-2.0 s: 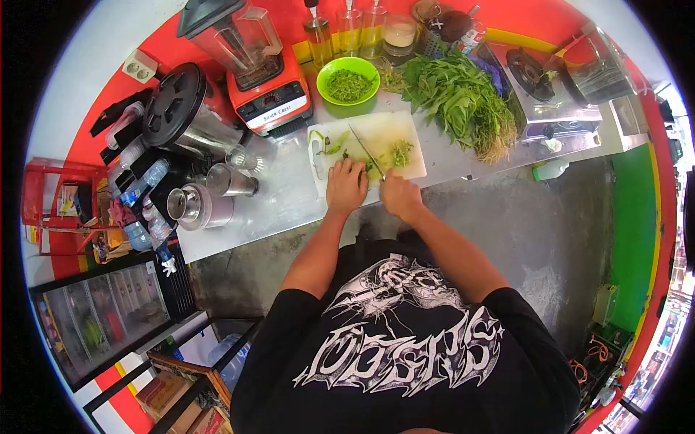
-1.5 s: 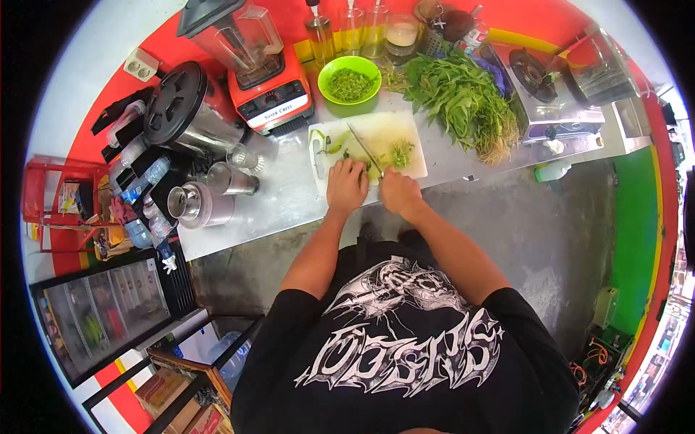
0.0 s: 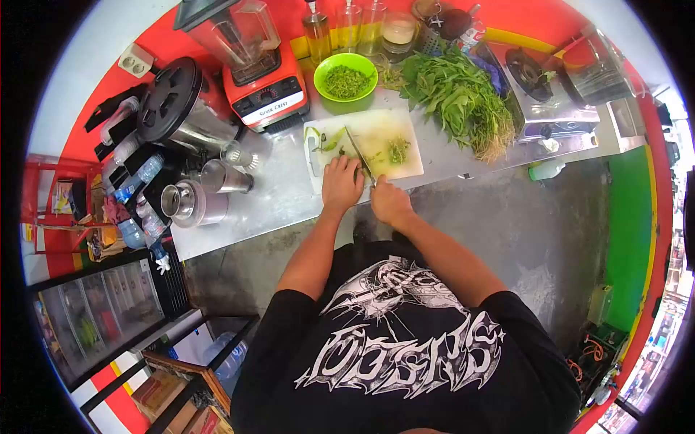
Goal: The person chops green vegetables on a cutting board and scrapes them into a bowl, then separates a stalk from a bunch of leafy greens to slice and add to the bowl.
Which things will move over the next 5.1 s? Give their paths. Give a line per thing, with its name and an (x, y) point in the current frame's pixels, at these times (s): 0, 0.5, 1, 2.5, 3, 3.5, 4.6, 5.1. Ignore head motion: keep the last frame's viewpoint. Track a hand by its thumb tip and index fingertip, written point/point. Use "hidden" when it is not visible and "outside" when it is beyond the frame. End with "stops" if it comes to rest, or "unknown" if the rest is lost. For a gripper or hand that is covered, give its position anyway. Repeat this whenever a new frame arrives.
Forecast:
kitchen knife: (362, 157) (361, 156) (379, 148) (367, 153) (366, 155) (363, 155) (356, 147) (386, 149)
left hand: (360, 170)/(357, 162) (359, 169)/(356, 162) (360, 169)/(357, 162) (361, 167)/(356, 162) (360, 167)/(355, 161) (360, 167)/(355, 160) (356, 170)/(354, 161) (327, 165)/(321, 153)
right hand: (374, 189)/(385, 186) (372, 188)/(384, 185) (385, 179)/(396, 177) (380, 182)/(390, 177) (377, 186)/(386, 183) (376, 185)/(386, 183) (372, 175)/(382, 172) (393, 178)/(404, 174)

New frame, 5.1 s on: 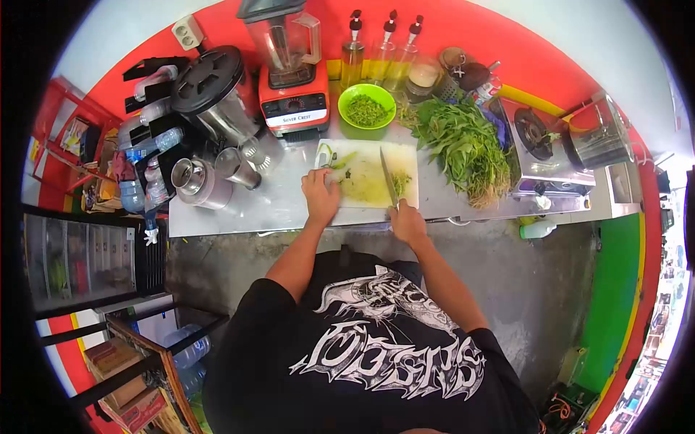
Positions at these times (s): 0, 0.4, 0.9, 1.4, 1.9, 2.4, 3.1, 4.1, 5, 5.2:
kitchen knife: (389, 179) (377, 189) (389, 187) (374, 198) (391, 196) (371, 184) (377, 183) (379, 181) stops
pale green vegetable strip: (344, 161) (344, 161) (344, 161) (345, 160) (358, 185) (352, 187) (355, 186) stops
left hand: (333, 181)/(330, 169) (338, 180)/(337, 170) (368, 180)/(371, 175) (337, 170)/(338, 158) (347, 187)/(349, 183) (345, 188)/(343, 176) (342, 185)/(341, 179) (337, 183)/(339, 172) (347, 190)/(351, 179) (344, 185)/(347, 170)
right hand: (390, 206)/(401, 205) (385, 213)/(394, 211) (393, 212)/(402, 211) (387, 221)/(395, 220) (398, 220)/(406, 219) (380, 209)/(389, 208) (383, 211)/(393, 212) (382, 210)/(392, 212) (385, 203)/(394, 202) (386, 200)/(394, 198)

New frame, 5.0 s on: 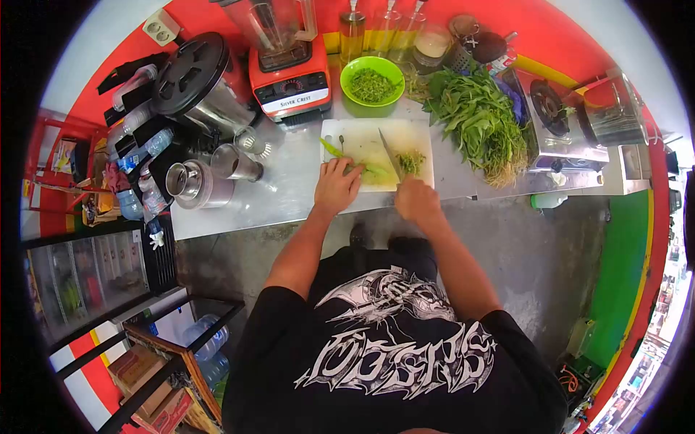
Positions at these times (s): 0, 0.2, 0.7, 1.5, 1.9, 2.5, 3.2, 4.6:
kitchen knife: (392, 158) (393, 159) (387, 158) (384, 156) (382, 155) (381, 154) (375, 150) (374, 158)
left hand: (358, 176)/(362, 163) (355, 170)/(357, 154) (338, 161)/(334, 147) (363, 177)/(366, 164) stops
right hand: (400, 187)/(409, 185) (401, 185)/(409, 182) (395, 188)/(405, 187) (391, 189)/(399, 184) (388, 189)/(397, 184) (389, 186)/(396, 178) (385, 182)/(394, 177) (385, 193)/(389, 186)

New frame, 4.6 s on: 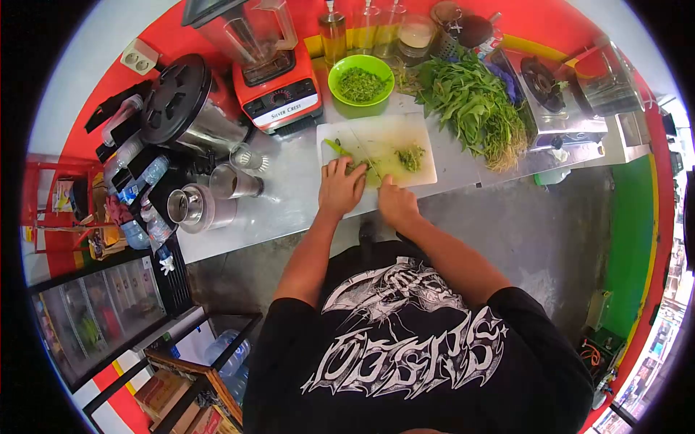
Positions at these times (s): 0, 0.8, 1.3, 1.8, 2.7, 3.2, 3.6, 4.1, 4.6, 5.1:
kitchen knife: (372, 158) (372, 161) (367, 159) (363, 156) (361, 157) (398, 151) (368, 164) (380, 162) (374, 157) (372, 158)
curved green vegetable strip: (337, 148) (337, 148) (337, 148) (337, 148) (337, 148) (337, 148) (340, 150) (352, 157) (352, 156) (356, 162)
right hand: (388, 192)/(391, 184) (385, 195)/(390, 186) (385, 190)/(389, 182) (384, 187)/(389, 180) (378, 189)/(387, 183) (403, 181)/(413, 176) (378, 193)/(388, 188) (389, 193)/(400, 189) (389, 188)/(396, 182) (385, 189)/(394, 185)

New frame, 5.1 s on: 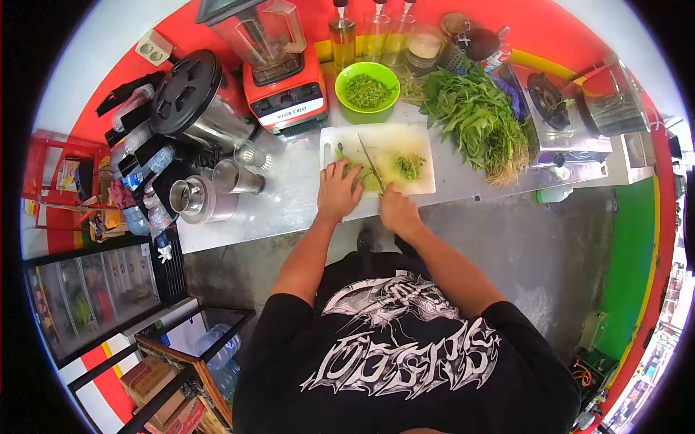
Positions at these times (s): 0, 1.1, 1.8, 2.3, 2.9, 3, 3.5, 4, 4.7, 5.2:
kitchen knife: (372, 164) (364, 158) (359, 157) (357, 157) (361, 166) (359, 166) (358, 164) (398, 162) (377, 165) (371, 158)
right hand: (383, 195)/(392, 192) (376, 187)/(385, 183) (376, 189)/(382, 182) (375, 186)/(379, 179) (372, 195)/(381, 192) (372, 196)/(382, 192) (370, 195)/(377, 190) (397, 193)/(409, 193) (384, 198)/(395, 197) (382, 191)/(391, 185)

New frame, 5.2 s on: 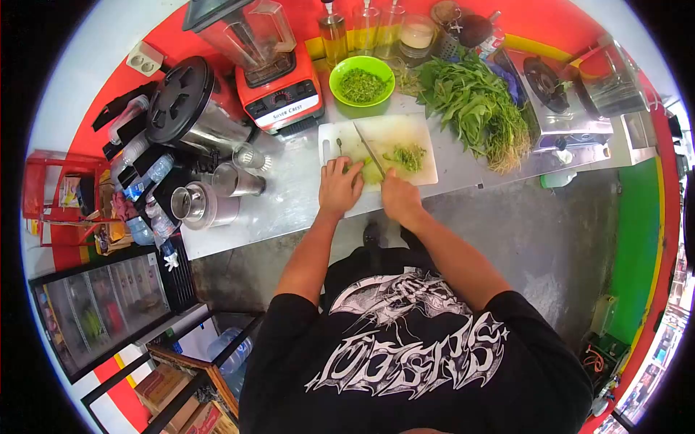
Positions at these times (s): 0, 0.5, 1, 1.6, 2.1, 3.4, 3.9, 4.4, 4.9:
kitchen knife: (370, 152) (368, 150) (368, 155) (366, 159) (398, 152) (365, 156) (378, 163) (403, 154) (395, 162)
small dark green stem piece: (339, 143) (339, 143) (339, 143) (339, 143) (339, 143) (301, 187) (333, 166) hidden hidden
left hand: (360, 174)/(361, 162) (359, 174)/(360, 162) (359, 175)/(360, 162) (358, 175)/(361, 163) (350, 181)/(349, 176) (305, 184)/(304, 182) (341, 165)/(338, 160) (365, 167)/(369, 155) (366, 173)/(372, 161)
right hand: (383, 184)/(392, 178) (383, 179)/(391, 173) (389, 192)/(392, 180) (385, 192)/(389, 182) (409, 181)/(414, 174) (368, 185)/(378, 181) (388, 191)/(396, 188) (406, 181)/(414, 180) (407, 186)/(414, 179)

